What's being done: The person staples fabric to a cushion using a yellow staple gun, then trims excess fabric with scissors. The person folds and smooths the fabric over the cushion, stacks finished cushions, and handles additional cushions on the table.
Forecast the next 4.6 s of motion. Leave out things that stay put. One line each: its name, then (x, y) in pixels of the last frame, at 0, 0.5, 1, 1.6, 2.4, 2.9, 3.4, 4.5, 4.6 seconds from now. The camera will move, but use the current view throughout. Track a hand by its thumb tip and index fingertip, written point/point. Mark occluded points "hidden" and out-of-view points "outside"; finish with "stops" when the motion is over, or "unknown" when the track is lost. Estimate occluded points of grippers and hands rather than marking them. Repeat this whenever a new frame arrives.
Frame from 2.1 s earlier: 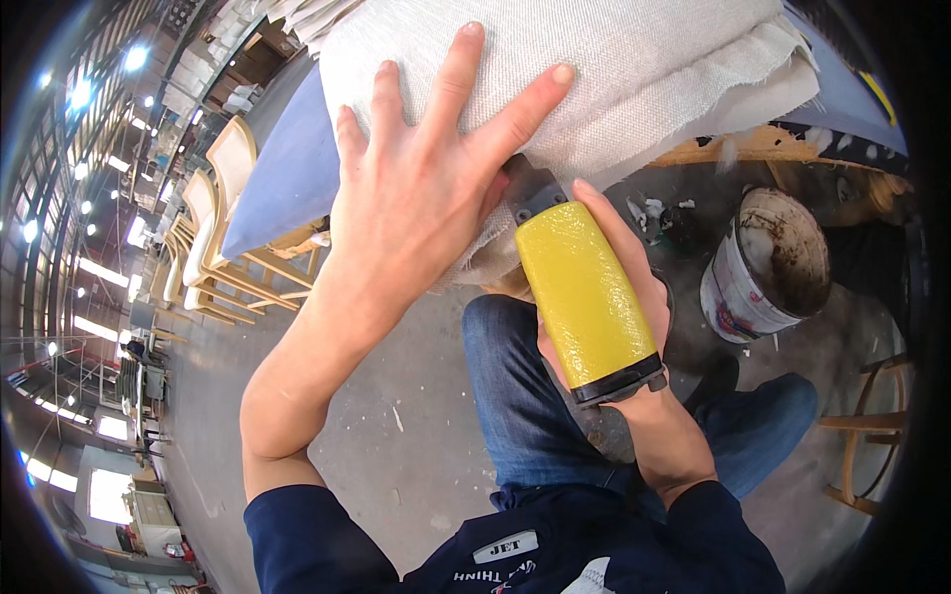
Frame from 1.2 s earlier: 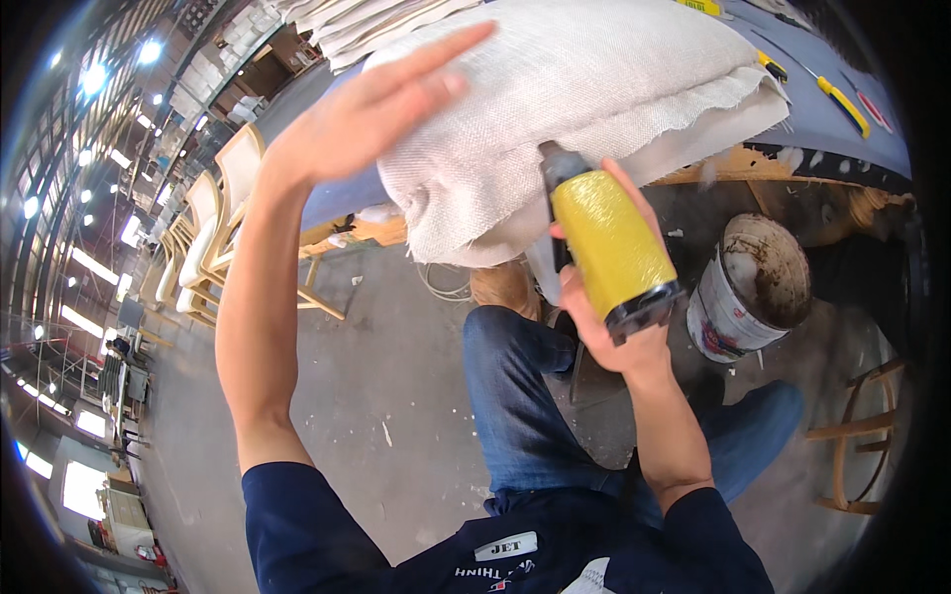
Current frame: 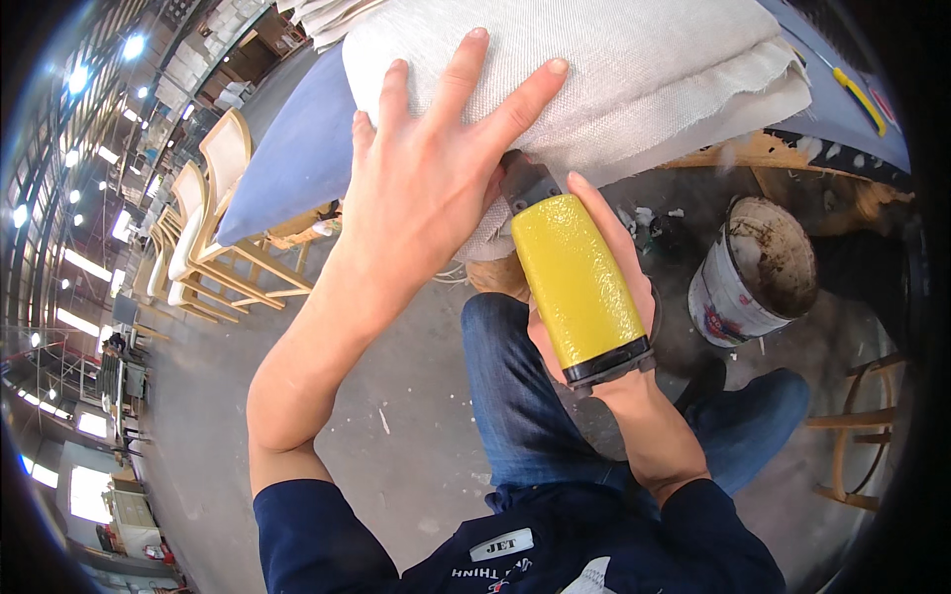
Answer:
yellow pneumatic staple gun: (574, 279) (561, 276) (611, 249) (558, 300) (533, 302) (598, 249) (546, 302) (613, 291) (613, 289)
left hand: (500, 153)/(558, 76) (490, 152)/(538, 63) (455, 128)/(475, 62) (452, 176)/(524, 91) (476, 172)/(517, 80) (453, 146)/(435, 55) (461, 187)/(445, 69) (414, 135)/(425, 53) (416, 102)/(435, 38)
right hand: (530, 295)/(561, 194) (531, 299)/(556, 184) (563, 275)/(604, 169) (521, 304)/(551, 206) (505, 312)/(517, 216) (546, 282)/(582, 176) (515, 313)/(528, 218) (556, 316)/(605, 209) (552, 313)/(604, 205)

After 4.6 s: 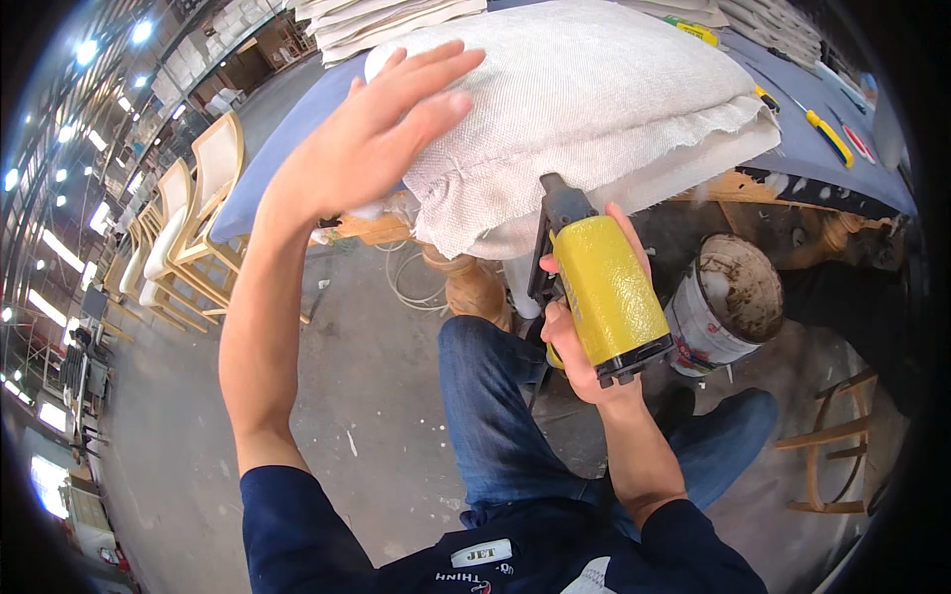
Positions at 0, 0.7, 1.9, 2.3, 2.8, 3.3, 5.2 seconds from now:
yellow pneumatic staple gun: (605, 285) (575, 273) (703, 283) (834, 93) (792, 117) (791, 113) (830, 142)
off-white fabric-covered cushion: (565, 104) (565, 104) (582, 98) (547, 92) (555, 101) (561, 106) (528, 99)
yellow utility knife: (765, 97) (765, 97) (765, 97) (765, 97) (765, 97) (765, 97) (723, 9)
left hand: (452, 109)/(470, 59) (507, 151)/(519, 66) (475, 151)/(498, 65) (351, 134)/(334, 76) (352, 134)/(333, 86) (357, 137)/(329, 85) (384, 167)/(361, 134)
right hand: (549, 307)/(600, 213) (532, 290)/(554, 212) (670, 301)/(704, 200) (823, 96)/(820, 40) (784, 128)/(764, 64) (781, 113)/(770, 71) (732, 31)/(732, 6)

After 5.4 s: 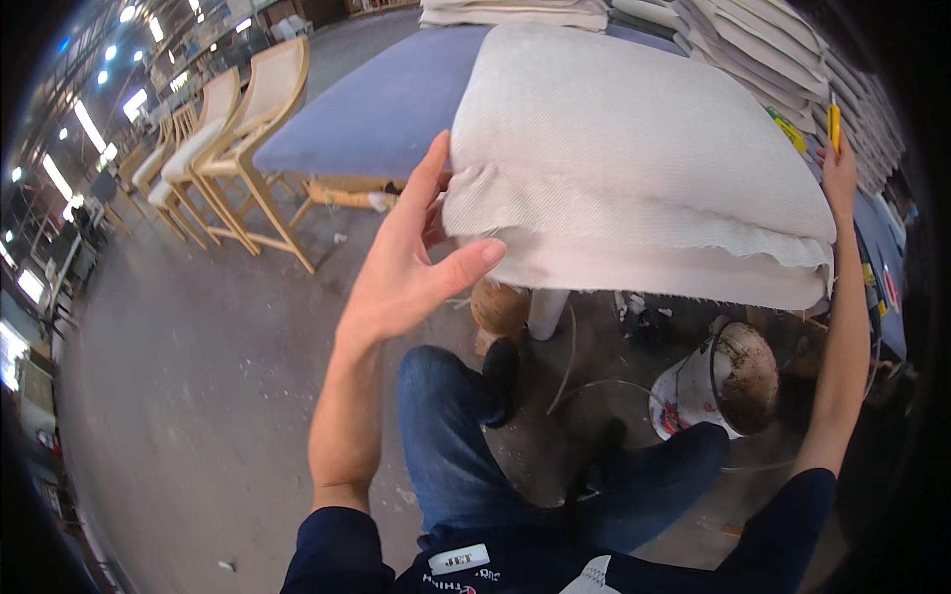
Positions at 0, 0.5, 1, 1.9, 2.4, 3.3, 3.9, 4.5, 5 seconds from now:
off-white fabric-covered cushion: (632, 156) (621, 151) (632, 143) (592, 128) (587, 125) (582, 126) stops
yellow utility knife: (835, 126) (820, 126) (831, 75) (585, 162) (562, 150) (565, 143) (563, 157) (589, 164) (596, 161)
left hand: (498, 231)/(458, 146) (494, 179)/(463, 181) (508, 184)/(484, 193) (497, 195)/(481, 184) (500, 198)/(483, 184) (501, 198)/(483, 183) (499, 201)/(481, 187) (501, 210)/(489, 194) (526, 232)/(513, 217)
right hand: (825, 141)/(830, 125) (831, 138)/(824, 146) (859, 82)/(838, 53) (654, 187)/(559, 124) (634, 162)/(541, 125) (623, 153)/(532, 124) (614, 159)/(523, 134) (647, 169)/(558, 133) (672, 179)/(586, 137)

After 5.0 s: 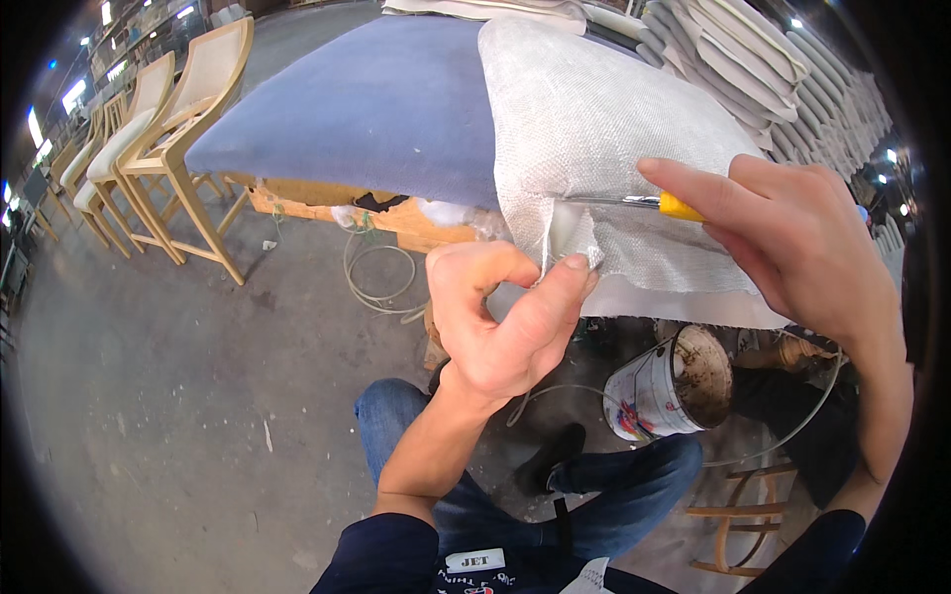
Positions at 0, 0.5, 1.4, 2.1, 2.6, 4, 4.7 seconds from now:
off-white fabric-covered cushion: (612, 151) (619, 158) (648, 172) (655, 178) (624, 166) (608, 168) (645, 178)
yellow utility knife: (681, 206) (691, 222) (735, 241) (806, 281) (725, 249) (723, 243) (763, 275)
left hand: (564, 269)/(577, 261) (574, 281)/(577, 273) (618, 377)/(613, 385) (325, 147)/(312, 127) (588, 214)/(551, 217) (634, 306)/(632, 288) (650, 402)/(670, 392)
right hand: (729, 228)/(660, 172) (736, 242)/(673, 183) (764, 260)/(722, 210) (813, 312)/(803, 232) (764, 272)/(717, 209) (756, 263)/(712, 212) (787, 296)/(757, 248)

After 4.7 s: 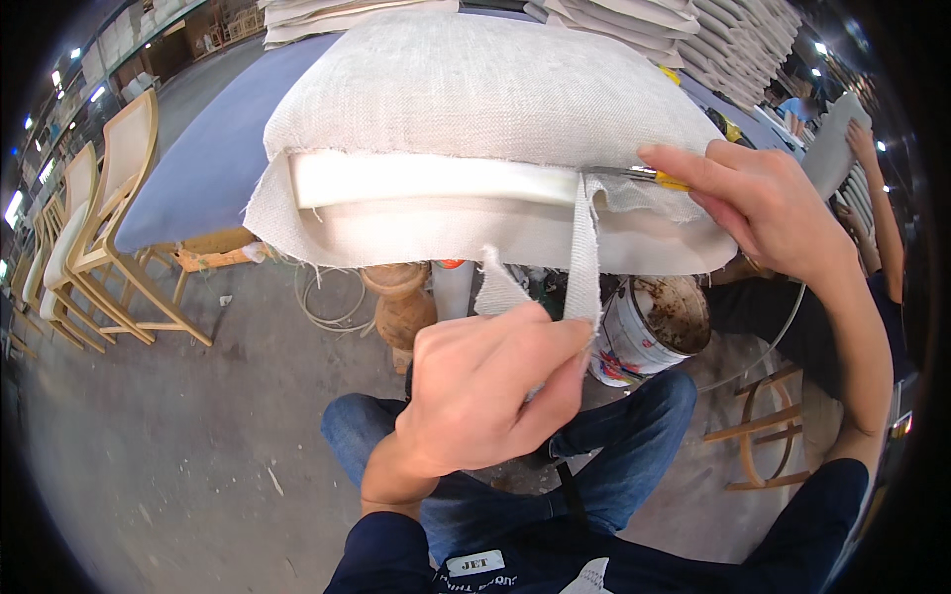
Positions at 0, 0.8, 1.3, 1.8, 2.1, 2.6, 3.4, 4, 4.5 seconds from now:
off-white fabric-covered cushion: (478, 122) (549, 129) (474, 122) (445, 125) (444, 124) (463, 126) (521, 127) (559, 146) (573, 136)
yellow utility knife: (672, 180) (735, 174) (688, 181) (602, 160) (590, 156) (647, 176) (710, 215) (772, 239) (750, 208)
left hand: (565, 346)/(576, 330) (339, 173)/(330, 166) (509, 187)/(484, 205) (508, 191)/(491, 205) (510, 191)/(493, 207) (546, 233)/(525, 247) (594, 312)/(571, 301) (464, 183)/(426, 166) (542, 184)/(506, 201)
right hand: (710, 194)/(654, 153) (742, 207)/(714, 119) (729, 206)/(664, 133) (658, 173)/(577, 128) (642, 170)/(565, 124) (690, 192)/(627, 142) (745, 238)/(702, 182) (776, 255)/(737, 167) (768, 220)/(736, 147)

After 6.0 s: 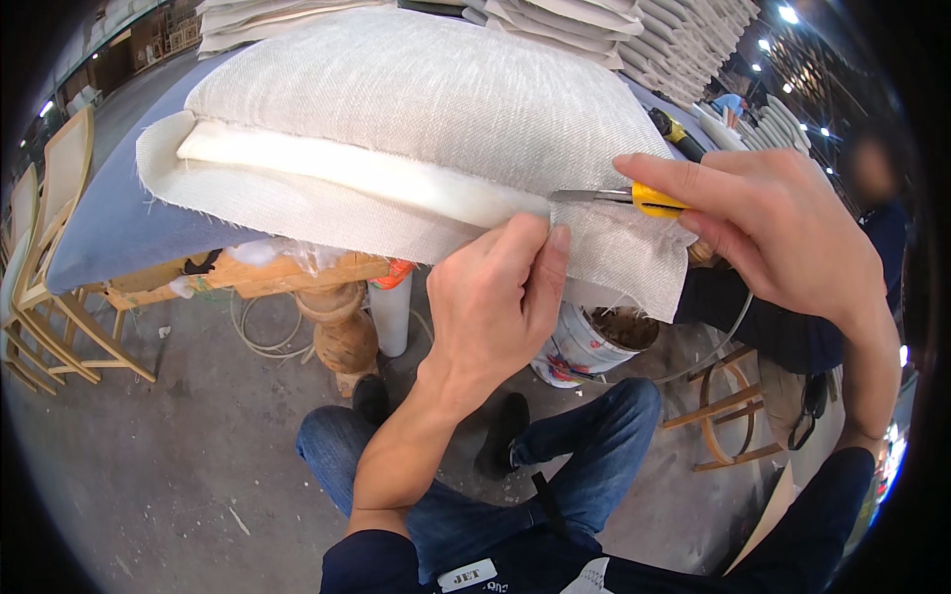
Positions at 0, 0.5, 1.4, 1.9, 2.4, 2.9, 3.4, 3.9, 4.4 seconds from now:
off-white fabric-covered cushion: (423, 131) (422, 131) (450, 131) (482, 138) (519, 145) (549, 166) (569, 176) (547, 140) (541, 135)
yellow utility knife: (657, 200) (653, 200) (683, 226) (707, 234) (691, 231) (703, 239) (713, 253) (738, 260) (753, 258)
left hand: (562, 232)/(533, 260) (562, 230)/(533, 258) (577, 266)/(558, 282) (592, 316)/(575, 323) (587, 307)/(573, 306) (589, 340)/(561, 322) (605, 424)/(570, 357) (648, 284)/(642, 233) (652, 293)/(664, 254)
right hand: (704, 214)/(632, 163) (702, 212)/(628, 160) (723, 233)/(666, 189) (744, 250)/(697, 205) (735, 245)/(679, 199) (730, 266)/(685, 214) (725, 287)/(687, 247) (756, 277)/(735, 229) (755, 284)/(743, 224)

